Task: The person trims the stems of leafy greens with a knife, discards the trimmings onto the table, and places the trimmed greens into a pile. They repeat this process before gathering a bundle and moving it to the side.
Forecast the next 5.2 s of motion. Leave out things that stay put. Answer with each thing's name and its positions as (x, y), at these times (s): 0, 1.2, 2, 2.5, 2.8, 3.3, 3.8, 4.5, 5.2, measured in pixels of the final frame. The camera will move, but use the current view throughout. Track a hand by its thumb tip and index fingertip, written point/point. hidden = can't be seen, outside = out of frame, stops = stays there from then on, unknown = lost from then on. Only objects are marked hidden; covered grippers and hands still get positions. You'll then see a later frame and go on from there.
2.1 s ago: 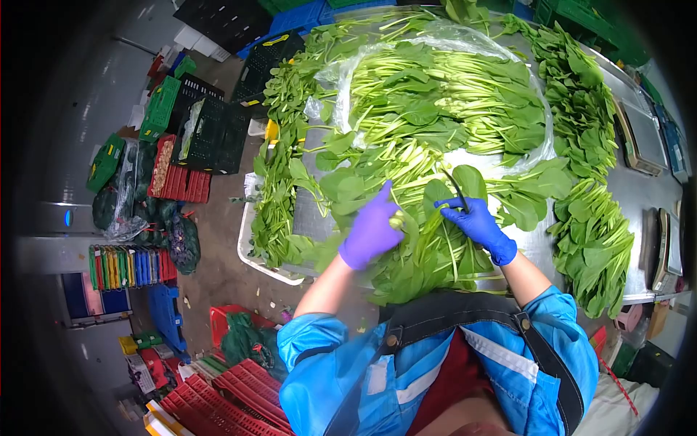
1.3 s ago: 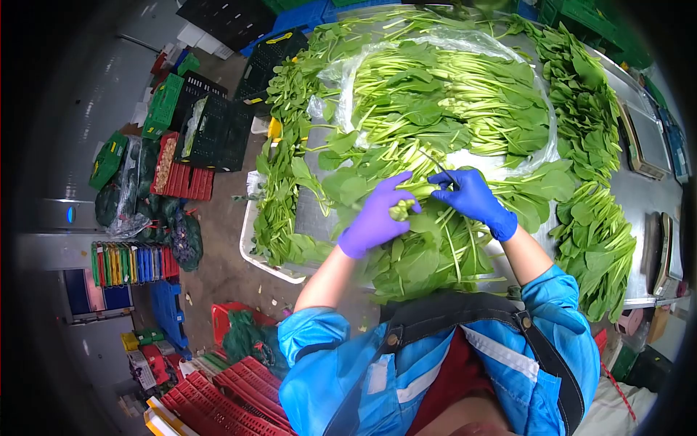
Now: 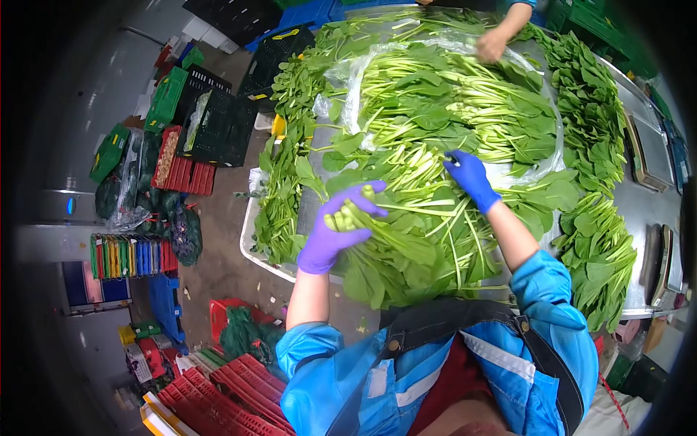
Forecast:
curved knife with wooden handle: (453, 161) (439, 171) (460, 178) (488, 174) (518, 157) (542, 222) (512, 205) (469, 185) (463, 218)
bunch of trimmed leafy greens: (379, 249) (390, 239) (401, 256) (372, 247) (468, 274) (547, 245) (603, 250) (589, 247) (589, 247)
bunch of trimmed leafy greens: hidden hidden hidden hidden hidden hidden hidden (382, 190) (386, 235)
left hand: (372, 236)/(373, 206) (401, 207)/(399, 197) (420, 224)/(419, 211) (374, 197)/(373, 186) (461, 195)/(457, 180) (537, 183)/(532, 160) (458, 199)/(462, 176) (422, 203)/(423, 192) (427, 229)/(426, 213)
right hand: (443, 162)/(448, 159) (442, 178)/(440, 172) (467, 185)/(458, 160) (467, 162)/(475, 148) (483, 156)/(470, 126) (518, 243)/(521, 210) (610, 239)/(627, 248) (446, 199)/(448, 187) (460, 223)/(456, 214)

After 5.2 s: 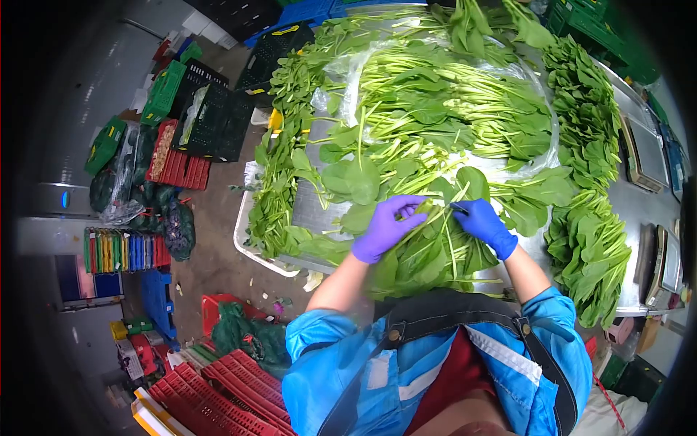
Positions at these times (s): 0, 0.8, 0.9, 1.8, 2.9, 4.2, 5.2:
curved knife with wooden handle: (458, 209) (446, 174) (442, 175) (433, 149) (438, 173) (449, 168) (438, 172)
bunch of trimmed leafy greens: (383, 222) (366, 198) (387, 214) (332, 202) (386, 204) (389, 225) (379, 211)
left hand: (424, 217)/(423, 202) (403, 185)/(399, 164) (431, 203)/(430, 180) (337, 175)/(327, 162) (423, 185)/(408, 179) (422, 202)/(428, 199) (391, 168)/(392, 160)
right hand: (456, 214)/(452, 206) (433, 181)/(431, 171) (433, 196)/(426, 183) (436, 153)/(435, 150) (437, 171)/(424, 145) (429, 181)/(425, 174) (417, 171)/(411, 168)

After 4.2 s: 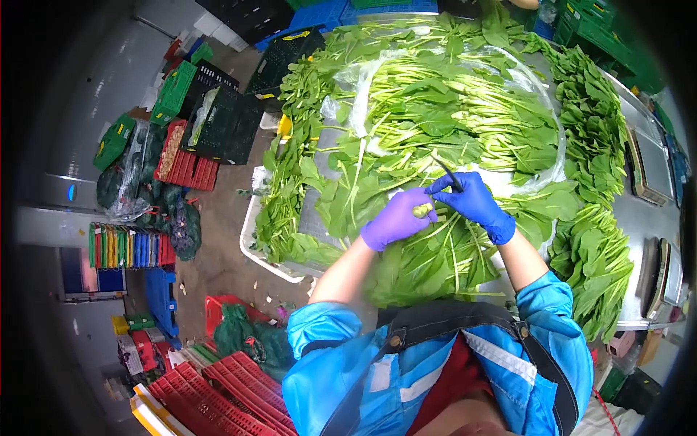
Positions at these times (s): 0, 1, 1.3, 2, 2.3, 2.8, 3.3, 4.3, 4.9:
curved knife with wooden handle: (455, 183) (445, 187) (448, 153) (434, 159) (469, 164) (469, 185) (432, 203) (421, 162) (504, 177)
bunch of trimmed leafy greens: (394, 238) (384, 224) (356, 196) (359, 196) (382, 199) (380, 214) (364, 209) (366, 207) (369, 191)
left hand: (427, 217)/(434, 213) (398, 181)/(399, 173) (402, 158)/(402, 152) (404, 164)/(400, 157) (437, 190)/(439, 176) (432, 203)/(428, 191) (415, 213)/(410, 204) (415, 186)/(419, 180) (420, 166)/(420, 162)
right hand: (435, 196)/(432, 189) (424, 184)/(418, 182) (443, 157)/(441, 150) (416, 170)/(415, 168) (446, 174)/(444, 170) (472, 191)/(465, 180) (425, 209)/(429, 201) (417, 168)/(415, 164) (490, 178)/(490, 180)

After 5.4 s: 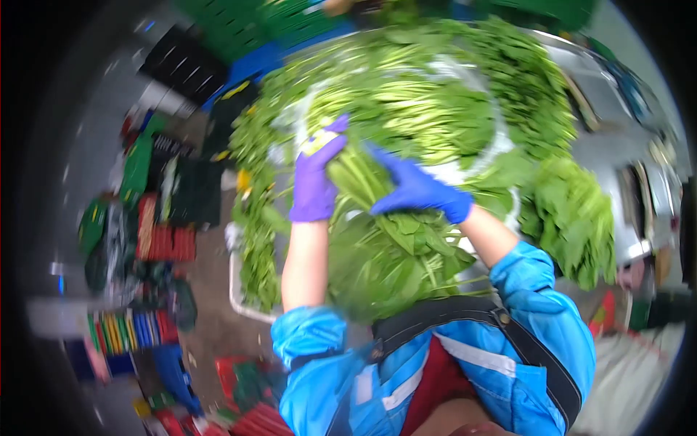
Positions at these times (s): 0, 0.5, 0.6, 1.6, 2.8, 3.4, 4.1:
curved knife with wooden handle: (519, 178) (578, 193) (590, 196) (504, 178) (510, 171) (460, 236) (457, 252)
bunch of trimmed leafy greens: (376, 196) (568, 214) stops
heap of leaf and stem trimmings: (394, 262) (394, 262) (374, 237) (240, 258) (251, 269) stops
large bundle of untrimmed leafy greens: (441, 118) (441, 118) (441, 118) (441, 118) (406, 54) (324, 202) (324, 202)
left hand: (340, 140)/(340, 121) (463, 235)/(454, 195) (457, 278)/(473, 241) (259, 214)/(248, 201) (412, 85)/(396, 69) (376, 298)/(387, 275) (386, 275)/(395, 265)
right hand: (372, 212)/(365, 147) (578, 203)/(592, 194) (578, 200)/(600, 192) (496, 175)/(503, 162) (510, 150)/(513, 147) (444, 230)/(435, 228) (447, 249)/(432, 255)

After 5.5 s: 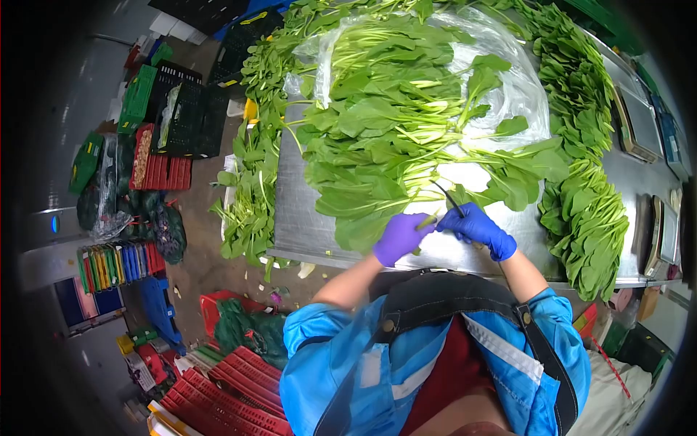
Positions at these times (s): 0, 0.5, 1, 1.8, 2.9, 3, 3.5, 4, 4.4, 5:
curved knife with wooden handle: (455, 206) (434, 178) (446, 180) (461, 166) (448, 174) (442, 184) (444, 186) (452, 178) (451, 198) (452, 196)
bunch of trimmed leafy greens: (376, 229) (368, 212) (362, 208) (369, 210) (363, 208) (346, 203) (380, 222) (388, 224) (381, 227) (402, 234)
left hand: (435, 232)/(431, 218) (413, 202)/(412, 184) (420, 188)/(415, 176) (426, 190)/(421, 178) (407, 192)/(409, 168) (385, 187)/(386, 176) (424, 199)/(421, 183) (413, 197)/(407, 187) (408, 212)/(404, 193) (428, 226)/(430, 213)
right hand: (441, 226)/(445, 231) (431, 184)/(436, 178) (449, 185)/(443, 167) (448, 168)/(444, 156) (428, 182)/(421, 174) (439, 193)/(440, 180) (445, 190)/(438, 166) (431, 192)/(423, 179) (443, 206)/(432, 197) (443, 209)/(443, 195)

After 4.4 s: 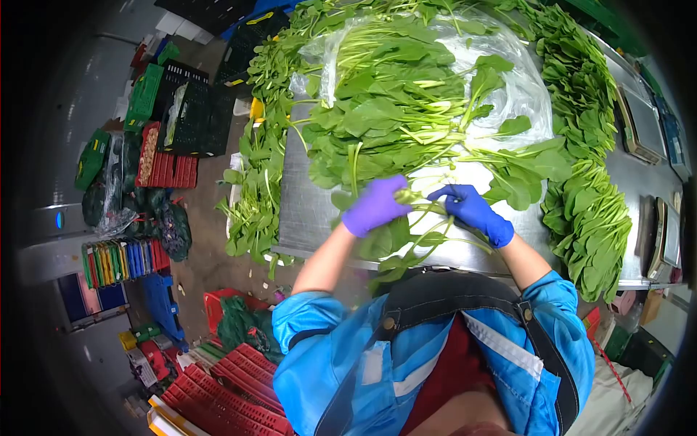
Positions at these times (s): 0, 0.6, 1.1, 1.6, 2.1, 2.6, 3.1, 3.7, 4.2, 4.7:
curved knife with wooden handle: (453, 196) (454, 194) (458, 180) (448, 190) (447, 133) (452, 180) (458, 181) (461, 166) (453, 151) (462, 148)
bunch of trimmed leafy greens: (383, 223) (405, 231) (404, 234) (402, 226) (369, 210) (401, 228) (398, 228) (399, 226) (321, 206) (377, 209)
left hand: (410, 210)/(406, 190) (430, 223)/(432, 210) (419, 214)/(416, 198) (422, 217)/(423, 202) (379, 182)/(376, 134) (423, 218)/(434, 203) (415, 221)/(420, 203) (417, 220)/(420, 199) (311, 186)/(300, 161) (391, 191)/(392, 161)
right hand: (445, 204)/(434, 195) (445, 206)/(445, 193) (456, 188)/(444, 172) (433, 195)/(436, 189) (438, 141)/(443, 128) (442, 192)/(446, 188) (457, 187)/(444, 167) (433, 178)/(428, 173) (452, 162)/(454, 154) (453, 161)/(458, 157)

